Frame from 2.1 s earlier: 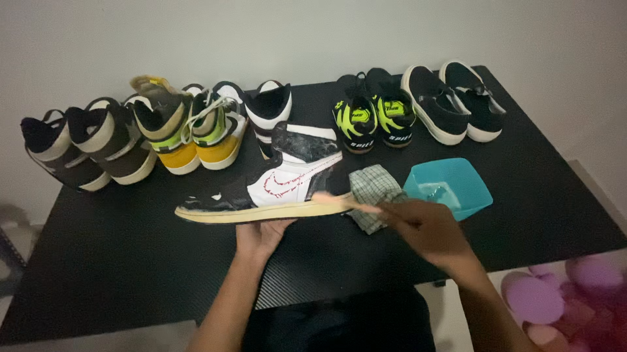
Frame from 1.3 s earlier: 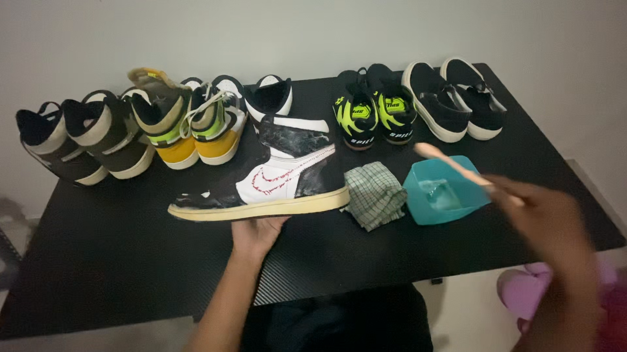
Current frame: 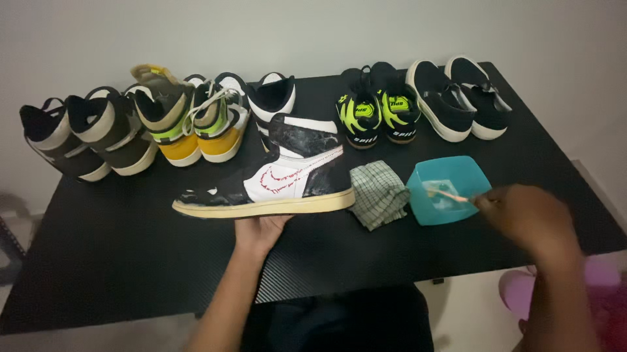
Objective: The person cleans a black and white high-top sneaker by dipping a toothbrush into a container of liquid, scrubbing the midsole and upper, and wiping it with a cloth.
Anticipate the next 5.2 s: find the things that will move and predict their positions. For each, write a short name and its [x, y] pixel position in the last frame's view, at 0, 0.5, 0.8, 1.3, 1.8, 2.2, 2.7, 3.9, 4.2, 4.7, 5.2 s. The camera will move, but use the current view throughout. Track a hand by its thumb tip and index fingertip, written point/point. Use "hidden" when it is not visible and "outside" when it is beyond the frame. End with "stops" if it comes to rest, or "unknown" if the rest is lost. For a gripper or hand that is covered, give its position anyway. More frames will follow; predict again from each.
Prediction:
peach toothbrush: [468, 200] [469, 200] [488, 177] [364, 193] [371, 183] [365, 195] [371, 188] [368, 203] [374, 201] stops
left hand: [249, 189]/[274, 174] [249, 189]/[272, 173] [252, 191]/[273, 175] [258, 188]/[272, 176] [260, 186]/[274, 176] [263, 187]/[276, 178] [259, 188]/[276, 179] [254, 182]/[277, 176] [252, 186]/[274, 179] stops
right hand: [475, 201]/[482, 210] [477, 202]/[481, 212] [509, 189]/[511, 198] [389, 203]/[381, 197] [399, 200]/[394, 205] [388, 204]/[384, 211] [392, 197]/[388, 201] [391, 210]/[388, 206] [400, 206]/[396, 210] [397, 204]/[392, 204] [393, 206]/[389, 206]

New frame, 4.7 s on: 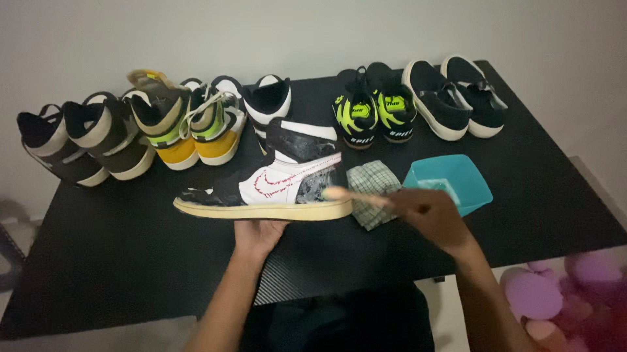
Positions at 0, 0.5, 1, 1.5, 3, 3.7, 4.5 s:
black and white high-top sneaker with red-outlined swoosh: [274, 183] [271, 187] [267, 195] [265, 194] [279, 182] [276, 180] [294, 178]
peach toothbrush: [373, 200] [373, 205] [373, 208] [370, 191] [356, 198] [356, 201] [355, 220]
left hand: [247, 190]/[269, 185] [248, 190]/[267, 185] [247, 190]/[266, 184] [246, 190]/[266, 182] [251, 186]/[269, 178] [249, 194]/[270, 178] [287, 213]/[283, 182]
right hand: [394, 204]/[390, 204] [390, 207]/[386, 206] [384, 214]/[379, 216] [383, 202]/[376, 196] [376, 220]/[375, 213] [372, 232]/[373, 215] [366, 240]/[368, 230]

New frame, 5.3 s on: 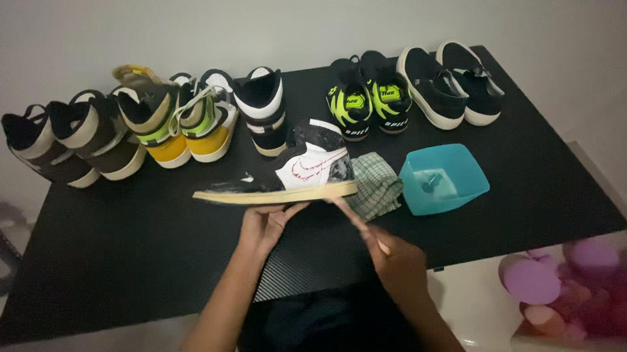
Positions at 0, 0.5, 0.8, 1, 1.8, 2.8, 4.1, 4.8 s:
black and white high-top sneaker with red-outlined swoosh: [293, 175] [267, 172] [271, 172] [273, 172] [274, 172] [273, 171] [287, 173] [293, 174]
peach toothbrush: [358, 222] [464, 180] [453, 188] [460, 187] [457, 185] [459, 185] [353, 223] [353, 227]
left hand: [286, 210]/[277, 179] [266, 211]/[264, 179] [267, 209]/[265, 180] [271, 214]/[268, 179] [269, 210]/[268, 181] [272, 210]/[265, 180] [279, 212]/[275, 181] [286, 212]/[283, 181]
right hand: [368, 240]/[365, 235] [475, 186]/[480, 193] [454, 191]/[465, 195] [459, 190]/[470, 193] [457, 188]/[466, 202] [454, 185]/[474, 214] [365, 244]/[362, 233] [359, 246]/[359, 236]

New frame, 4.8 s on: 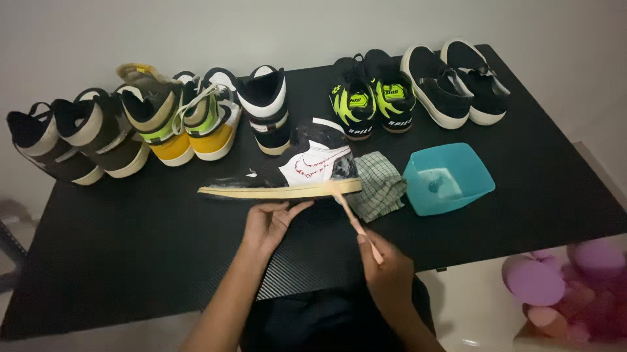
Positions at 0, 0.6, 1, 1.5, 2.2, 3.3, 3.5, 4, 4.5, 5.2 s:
peach toothbrush: [357, 225] [357, 224] [354, 219] [341, 220] [316, 223] [358, 222] [364, 216] [340, 221] [312, 222] [329, 222]
left hand: [290, 210]/[287, 179] [288, 210]/[281, 177] [291, 209]/[284, 175] [290, 211]/[285, 181] [291, 207]/[296, 192] [292, 209]/[290, 185] [291, 211]/[282, 178] [291, 211]/[292, 188] [291, 209]/[292, 186] [291, 209]/[281, 208]
right hand: [363, 244]/[363, 235] [364, 244]/[364, 237] [359, 241]/[357, 229] [344, 244]/[343, 234] [322, 250]/[318, 238] [363, 245]/[361, 257] [366, 240]/[366, 234] [344, 247]/[348, 234] [318, 246]/[315, 240] [335, 251]/[334, 240]

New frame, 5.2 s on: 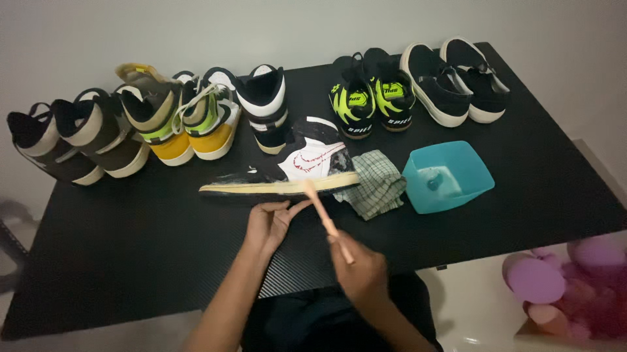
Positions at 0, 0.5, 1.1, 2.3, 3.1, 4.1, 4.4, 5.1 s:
peach toothbrush: [328, 222] [345, 220] [302, 222] [298, 227] [298, 227] [307, 221] [305, 226] [300, 220]
left hand: [291, 209]/[281, 209] [291, 211]/[281, 194] [290, 210]/[301, 198] [289, 213]/[296, 194] [288, 215]/[292, 193] [288, 209]/[295, 201] [288, 210]/[293, 191] [289, 210]/[297, 198]
right hand: [335, 251]/[333, 240] [344, 247]/[350, 235] [309, 250]/[311, 234] [307, 253]/[304, 240] [308, 253]/[306, 240] [314, 247]/[313, 238] [314, 253]/[311, 239] [307, 247]/[308, 234]

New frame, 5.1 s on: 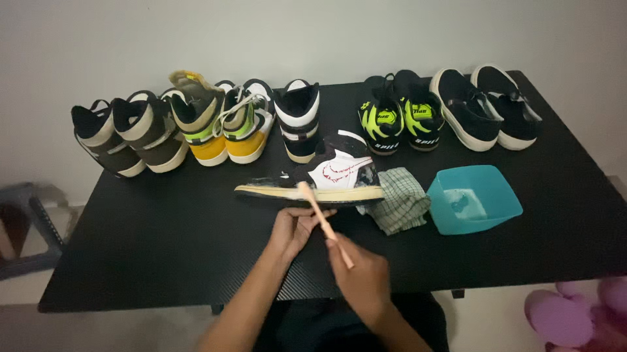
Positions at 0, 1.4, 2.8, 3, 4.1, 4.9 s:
peach toothbrush: [326, 226] [331, 228] [368, 229] [364, 231] [393, 228] [394, 222]
left hand: [315, 216]/[323, 205] [315, 216]/[319, 198] [315, 217]/[310, 187] [317, 217]/[316, 188] [316, 216]/[306, 181] [306, 217]/[303, 186]
right hand: [332, 252]/[333, 241] [337, 255]/[339, 239] [370, 255]/[371, 268] [367, 256]/[368, 254] [392, 251]/[389, 253] [393, 243]/[390, 240]

